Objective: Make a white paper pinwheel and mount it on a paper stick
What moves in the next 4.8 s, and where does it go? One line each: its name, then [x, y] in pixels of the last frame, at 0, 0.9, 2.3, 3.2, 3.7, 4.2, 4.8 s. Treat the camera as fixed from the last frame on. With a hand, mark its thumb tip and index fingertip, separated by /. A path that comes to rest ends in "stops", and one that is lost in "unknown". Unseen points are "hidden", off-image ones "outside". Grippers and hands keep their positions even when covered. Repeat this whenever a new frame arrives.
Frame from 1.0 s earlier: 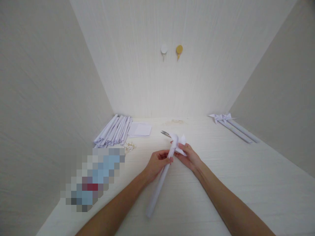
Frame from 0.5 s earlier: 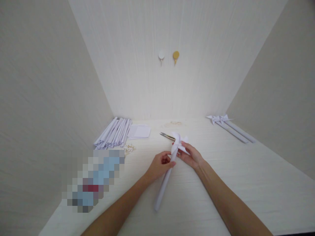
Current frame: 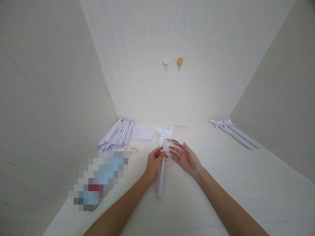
left hand: [167, 151]/[165, 148] [167, 152]/[165, 149] [168, 152]/[166, 149] [168, 152]/[167, 150] [170, 155]/[169, 151] [170, 155]/[169, 152] [159, 147]/[158, 147]
right hand: [181, 142]/[176, 143] [177, 156]/[175, 149] [180, 154]/[176, 144] [181, 155]/[175, 146] [180, 158]/[176, 137] [179, 158]/[175, 137] [159, 172]/[163, 172]

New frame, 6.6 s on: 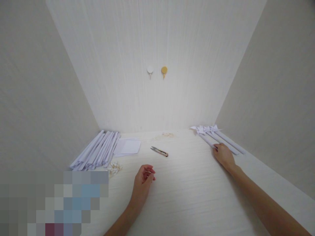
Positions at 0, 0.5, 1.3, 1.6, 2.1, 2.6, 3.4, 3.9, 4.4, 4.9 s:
white square paper sheet: [127, 147] [127, 147] [127, 147] [127, 147] [127, 147] [127, 147] [127, 147] [129, 146] [129, 146] [149, 146]
left hand: [153, 174]/[152, 169] [154, 174]/[153, 170] [154, 175]/[153, 171] [154, 174]/[154, 172] [149, 167]/[153, 180] [150, 168]/[151, 183] [138, 153]/[135, 154] [131, 149]/[132, 151] [130, 148]/[130, 150] [138, 142]/[138, 146]
right hand: [215, 148]/[213, 148] [217, 147]/[215, 147] [214, 147]/[215, 145] [212, 142]/[210, 146] [166, 158]/[168, 171] [160, 164]/[162, 177] [158, 167]/[159, 178] [158, 168]/[158, 178] [157, 168]/[157, 178] [165, 161]/[162, 166]

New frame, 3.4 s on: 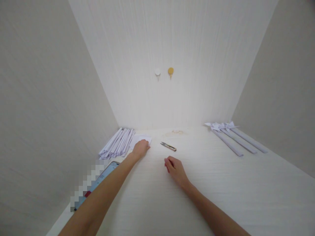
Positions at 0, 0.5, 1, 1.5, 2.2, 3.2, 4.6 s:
white square paper sheet: [142, 140] [142, 141] [142, 140] [157, 140] [160, 159] [163, 161] [164, 157]
left hand: [149, 147]/[147, 148] [143, 143]/[144, 145] [143, 142]/[143, 144] [148, 136]/[149, 139] [158, 162]/[155, 158] [156, 162]/[156, 155] [157, 161]/[157, 162]
right hand: [165, 158]/[166, 168] [165, 159]/[165, 168] [165, 159]/[165, 168] [171, 153]/[169, 158] [170, 159]/[174, 159] [172, 166]/[171, 164] [172, 159]/[173, 160]

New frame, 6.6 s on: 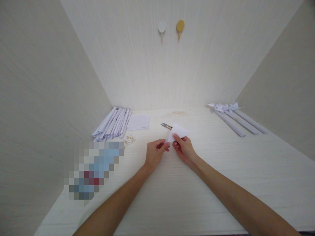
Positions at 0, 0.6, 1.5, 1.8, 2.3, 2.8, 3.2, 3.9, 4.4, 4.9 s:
white square paper sheet: [177, 132] [178, 132] [178, 132] [178, 132] [179, 132] [179, 132] [178, 133] [169, 136] [159, 138] [164, 138]
left hand: [170, 143]/[171, 144] [170, 143]/[171, 145] [169, 141]/[171, 145] [168, 141]/[171, 145] [171, 143]/[171, 144] [170, 142]/[168, 145] [171, 142]/[169, 145] [167, 140]/[166, 137] [158, 135]/[155, 138] [163, 139]/[157, 143]
right hand: [173, 135]/[175, 137] [169, 137]/[172, 139] [170, 136]/[174, 139] [170, 136]/[173, 138] [169, 137]/[173, 139] [169, 138]/[174, 141] [168, 139]/[173, 142] [167, 141]/[169, 141] [163, 145]/[165, 148] [174, 135]/[174, 134]

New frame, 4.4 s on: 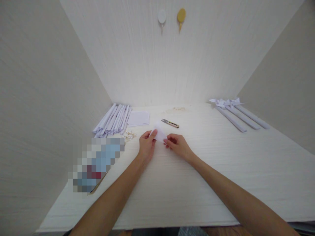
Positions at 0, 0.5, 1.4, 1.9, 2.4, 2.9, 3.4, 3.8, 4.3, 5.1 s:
white square paper sheet: [160, 134] [164, 133] [164, 135] [165, 136] [164, 136] [164, 136] [164, 136] [164, 136] [163, 137] [173, 137]
left hand: [158, 131]/[156, 134] [163, 134]/[157, 138] [158, 128]/[160, 127] [155, 127]/[158, 124] [154, 127]/[157, 125] [153, 126]/[157, 125] [152, 126]/[157, 125] [152, 126]/[157, 127] [153, 126]/[155, 130] [159, 131]/[160, 135]
right hand: [164, 140]/[166, 144] [175, 130]/[175, 130] [176, 129]/[171, 130] [176, 128]/[173, 130] [175, 129]/[172, 131] [175, 129]/[172, 131] [175, 129]/[172, 131] [176, 127]/[171, 129] [176, 127]/[171, 131] [183, 126]/[178, 133]

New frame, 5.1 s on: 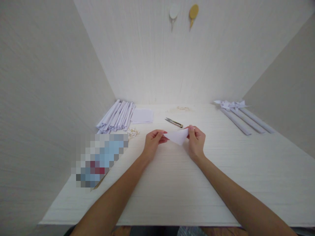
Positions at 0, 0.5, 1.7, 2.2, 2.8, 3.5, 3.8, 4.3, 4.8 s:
white square paper sheet: [178, 136] [176, 147] [181, 139] [191, 133] [177, 144] [176, 142] [177, 145] [177, 148] [190, 137]
left hand: [164, 129]/[165, 133] [176, 140]/[175, 147] [170, 138]/[167, 145] [164, 133]/[162, 141] [174, 138]/[171, 144] [170, 138]/[167, 145] [174, 140]/[170, 146] [175, 140]/[171, 146] [168, 135]/[166, 142]
right hand: [189, 126]/[183, 133] [179, 132]/[178, 140] [188, 126]/[185, 133] [199, 124]/[196, 132] [177, 131]/[177, 136] [194, 122]/[193, 132] [180, 128]/[183, 138] [179, 130]/[183, 138] [202, 121]/[203, 130]

